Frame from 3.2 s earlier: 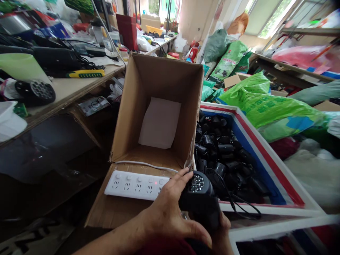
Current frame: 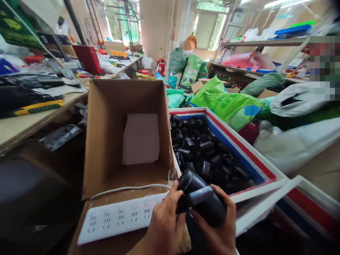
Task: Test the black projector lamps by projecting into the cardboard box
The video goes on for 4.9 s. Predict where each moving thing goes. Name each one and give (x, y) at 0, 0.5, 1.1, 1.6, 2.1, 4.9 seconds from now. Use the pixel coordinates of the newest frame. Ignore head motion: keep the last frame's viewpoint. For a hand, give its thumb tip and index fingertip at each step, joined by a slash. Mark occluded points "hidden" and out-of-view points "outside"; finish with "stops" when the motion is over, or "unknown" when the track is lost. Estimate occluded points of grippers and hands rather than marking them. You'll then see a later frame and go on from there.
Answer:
black projector lamp: (202, 198) (203, 205) (175, 194) (164, 177) (141, 166) (144, 187)
left hand: (179, 209)/(183, 192) (195, 237)/(195, 217) (166, 211)/(164, 199) (151, 195)/(141, 181) (123, 195)/(117, 180) (126, 208)/(127, 198)
right hand: (195, 208)/(216, 191) (201, 218)/(217, 194) (197, 198)/(200, 176) (189, 201)/(186, 190) (189, 187)/(188, 190) (154, 206)/(154, 211)

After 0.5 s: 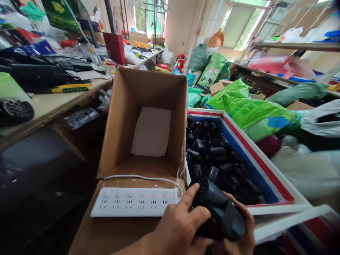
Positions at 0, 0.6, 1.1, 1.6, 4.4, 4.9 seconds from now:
black projector lamp: (217, 210) (187, 192) (175, 174) (156, 158) (156, 178) (164, 189)
left hand: (205, 240)/(208, 220) (177, 207)/(176, 195) (167, 188)/(156, 173) (143, 182)/(136, 167) (139, 194)/(141, 185) (150, 207)/(164, 199)
right hand: (213, 223)/(232, 203) (210, 202)/(214, 180) (194, 202)/(193, 191) (199, 189)/(197, 191) (163, 198)/(161, 203) unknown

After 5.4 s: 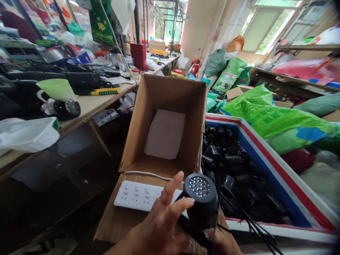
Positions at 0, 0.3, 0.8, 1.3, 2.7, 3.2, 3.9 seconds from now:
black projector lamp: (201, 203) (192, 220) outside outside hidden hidden hidden
black projector lamp: hidden hidden hidden hidden (212, 201) (195, 190) (176, 155)
left hand: (186, 223)/(190, 199) (198, 234)/(194, 177) (230, 244)/(221, 201) (206, 198)/(197, 182) (200, 201)/(195, 189) (187, 195)/(182, 184) (163, 170)/(155, 160)
right hand: (201, 231)/(204, 194) (210, 251)/(201, 207) outside (286, 246)/(290, 248) (210, 208)/(229, 191) (221, 232)/(225, 232) (205, 196)/(204, 196)

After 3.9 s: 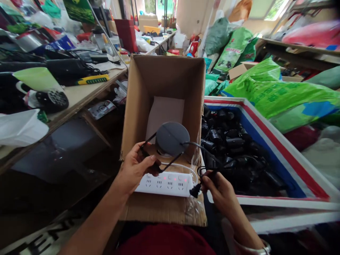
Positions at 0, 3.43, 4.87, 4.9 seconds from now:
black projector lamp: (172, 140) (169, 166) (193, 179) (194, 179)
left hand: (157, 155)/(150, 146) (152, 169)/(149, 156) (191, 203)/(181, 170) (189, 200)/(178, 167)

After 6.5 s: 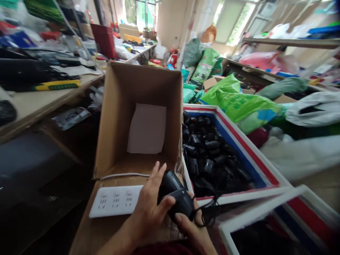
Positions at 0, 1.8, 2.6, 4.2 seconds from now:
black projector lamp: hidden hidden (196, 196) (149, 173)
left hand: (176, 205)/(168, 169) (163, 166)/(162, 167) (183, 197)/(177, 181) (127, 180)/(123, 173)

